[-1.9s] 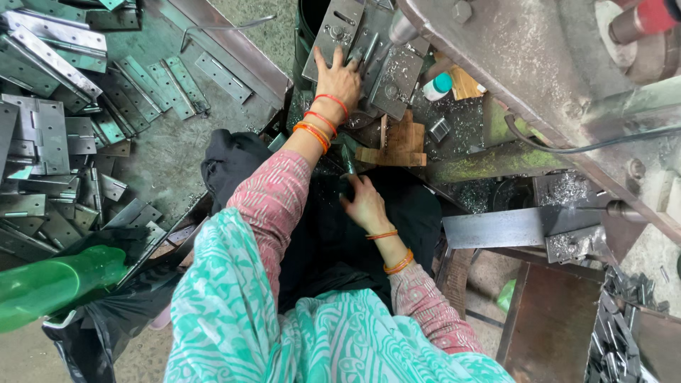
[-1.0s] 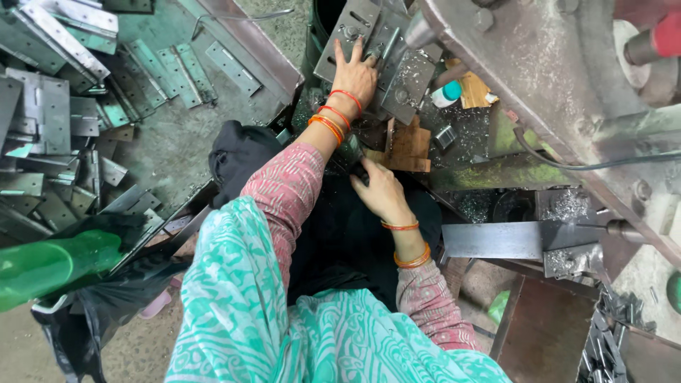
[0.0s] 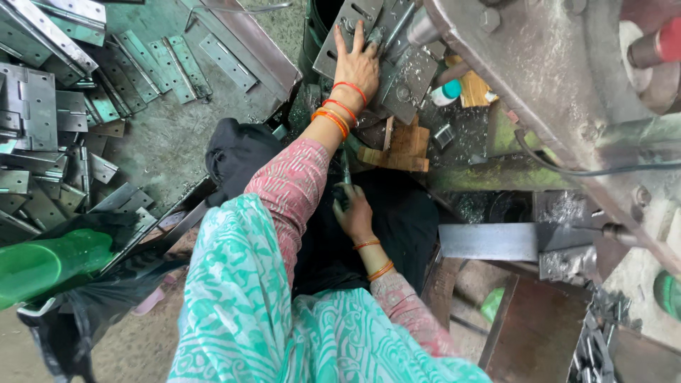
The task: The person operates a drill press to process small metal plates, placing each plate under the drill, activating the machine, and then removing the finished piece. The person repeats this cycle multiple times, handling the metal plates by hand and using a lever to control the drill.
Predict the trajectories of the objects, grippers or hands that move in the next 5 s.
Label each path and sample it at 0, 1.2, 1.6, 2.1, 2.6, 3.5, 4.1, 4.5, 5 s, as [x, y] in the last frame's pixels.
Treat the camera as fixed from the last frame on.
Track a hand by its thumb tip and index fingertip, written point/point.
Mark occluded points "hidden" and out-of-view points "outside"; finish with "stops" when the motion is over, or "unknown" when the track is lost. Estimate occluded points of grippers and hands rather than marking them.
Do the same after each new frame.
metal drill lever with black grip: [346, 170] [353, 153] [362, 157] [362, 157] [358, 149] [354, 147] [356, 152] [350, 166] [354, 153]
steel hinge with holes: [397, 30] [383, 81] [386, 84] [379, 88] [379, 72] [379, 68] [383, 62] [381, 51] [381, 55]
left hand: [379, 62]/[374, 51] [373, 100]/[370, 95] [353, 74]/[354, 65] [352, 86]/[357, 53] [362, 98]/[361, 86] [363, 97]/[360, 87] [366, 90]/[361, 82] [364, 84]/[360, 78] [365, 94]/[360, 87]
right hand: [335, 200]/[338, 183] [354, 174]/[362, 161] [401, 122]/[408, 108] [375, 124]/[378, 110] [354, 184]/[368, 156] [360, 176]/[366, 156] [354, 187]/[361, 163] [340, 201]/[350, 178] [356, 185]/[364, 164]

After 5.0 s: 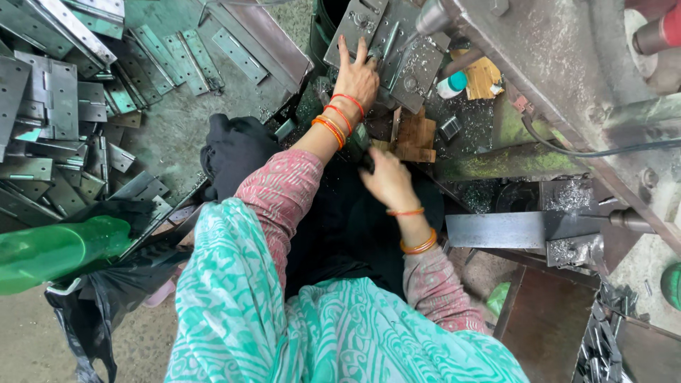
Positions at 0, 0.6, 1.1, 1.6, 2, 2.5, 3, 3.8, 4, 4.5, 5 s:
metal drill lever with black grip: [361, 143] [361, 142] [364, 141] [359, 158] [364, 138] [362, 140] [348, 149] [336, 122] [336, 124] [340, 126] [346, 125]
steel hinge with holes: [388, 45] [393, 41] [401, 29] [402, 29] [401, 30] [401, 20] [388, 17] stops
steel hinge with holes: [239, 55] [239, 55] [239, 55] [239, 55] [239, 55] [239, 55] [239, 55] [223, 58] [213, 90] [177, 162] [175, 152]
left hand: [372, 84]/[367, 77] [379, 74]/[372, 69] [379, 64]/[375, 61] [384, 64]/[378, 60] [381, 65]/[376, 58] [385, 56]/[377, 50] [353, 44]/[351, 32] [260, 91]/[255, 79] [237, 122]/[234, 121] [190, 154]/[188, 134] [187, 160]/[176, 141]
right hand: [362, 175]/[371, 154] [364, 169]/[373, 155] [364, 173]/[373, 151] [347, 193]/[351, 174] [365, 165]/[373, 149] [362, 176]/[373, 155] [348, 180]/[357, 162] [348, 156]/[355, 142] stops

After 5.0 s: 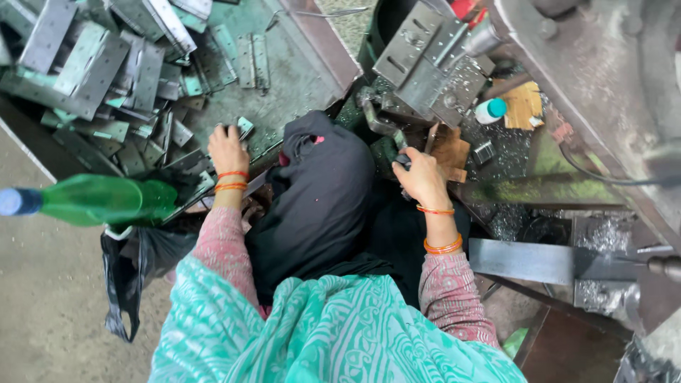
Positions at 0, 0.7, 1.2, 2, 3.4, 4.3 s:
metal drill lever with black grip: [393, 134] [400, 132] [406, 135] [411, 137] [400, 154] [400, 154]
steel hinge with holes: [233, 135] [257, 123] [250, 102] [409, 57] [445, 67] [442, 66]
left hand: [241, 144]/[236, 126] [252, 129]/[249, 107] [250, 116]/[246, 91] [405, 72]/[416, 46] [425, 97]/[421, 91] [419, 101]/[417, 93]
right hand: [394, 163]/[402, 154] [397, 166]/[405, 156] [398, 166]/[406, 158] [402, 169]/[411, 157] [384, 190]/[394, 171] [391, 187]/[402, 170]

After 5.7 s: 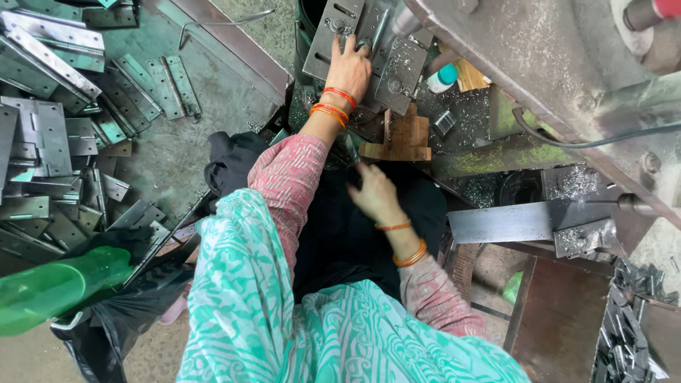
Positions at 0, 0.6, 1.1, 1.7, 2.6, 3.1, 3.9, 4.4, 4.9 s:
metal drill lever with black grip: [352, 152] [358, 146] [352, 160] [368, 142] [363, 150] [363, 150] [359, 160] [351, 166] [355, 151]
steel hinge with holes: [378, 35] [389, 27] [392, 21] [382, 68] [405, 72] [379, 72] [377, 68] [373, 63] [375, 46]
left hand: [365, 67]/[362, 65] [371, 62]/[368, 54] [371, 58]/[368, 52] [362, 98]/[357, 92] [376, 53]/[380, 43] [358, 97]/[355, 75] [356, 91]/[358, 81] [355, 94]/[357, 83] [363, 77]/[363, 65]
right hand: [349, 186]/[355, 165] [360, 178]/[367, 160] [345, 200]/[349, 178] [363, 170]/[369, 155] [423, 96]/[429, 92] [374, 117]/[375, 99] [354, 195]/[362, 171] [344, 200]/[348, 179] [352, 188]/[358, 165]

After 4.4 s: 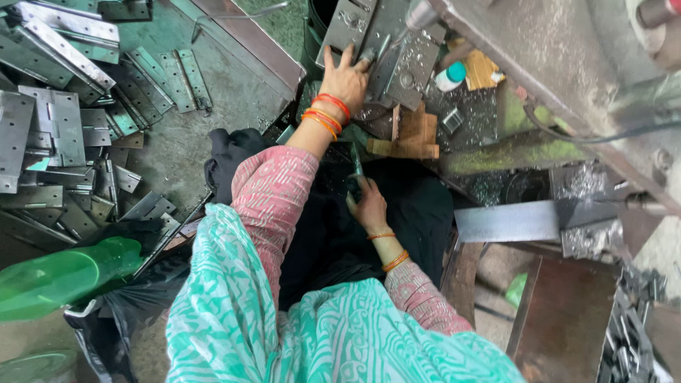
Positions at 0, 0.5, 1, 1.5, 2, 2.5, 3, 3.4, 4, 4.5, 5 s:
metal drill lever with black grip: [356, 161] [360, 146] [360, 142] [358, 144] [356, 154] [354, 153] [329, 152] [312, 137] [311, 129] [330, 130] [353, 137]
steel hinge with holes: [380, 57] [383, 41] [383, 37] [391, 29] [392, 23] [391, 18] [380, 13] stops
steel hinge with holes: [185, 81] [185, 81] [185, 81] [185, 81] [185, 81] [185, 81] [185, 81] [185, 81] [206, 82] [205, 85] [354, 68]
left hand: [360, 89]/[363, 78] [369, 72]/[369, 61] [374, 65]/[370, 61] [369, 67]/[369, 61] [372, 72]/[371, 64] [373, 62]/[368, 56] [324, 62]/[317, 43] [190, 121]/[173, 107] [192, 98]/[165, 71] [200, 89]/[171, 64] [328, 65]/[332, 25]
right hand: [349, 195]/[352, 174] [357, 183]/[363, 160] [357, 181]/[366, 152] [358, 176]/[366, 156] [348, 193]/[351, 174] [350, 188]/[355, 169] [350, 170]/[353, 151] [345, 163]/[349, 147] [344, 161]/[348, 145] [351, 160]/[357, 143] [355, 163]/[361, 146]

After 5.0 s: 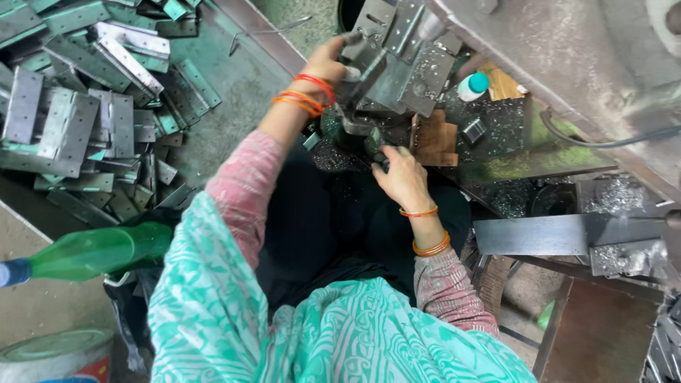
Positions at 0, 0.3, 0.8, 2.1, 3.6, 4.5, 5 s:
metal drill lever with black grip: [372, 138] [379, 139] [375, 141] [371, 161] [371, 159] [369, 166] [372, 165]
steel hinge with holes: [378, 81] [393, 84] [394, 87] [402, 64] [409, 53] [408, 46] [414, 40]
left hand: [353, 75]/[360, 39] [373, 79]/[379, 49] [363, 102]/[368, 95] [377, 79]/[378, 76] [382, 85]/[387, 76] [386, 86]/[386, 79] [387, 76]/[386, 73]
right hand: [373, 166]/[380, 151] [376, 166]/[384, 149] [371, 171]/[381, 155] [360, 198]/[366, 177] [367, 193]/[376, 171] [361, 200]/[366, 179] [363, 200]/[371, 178]

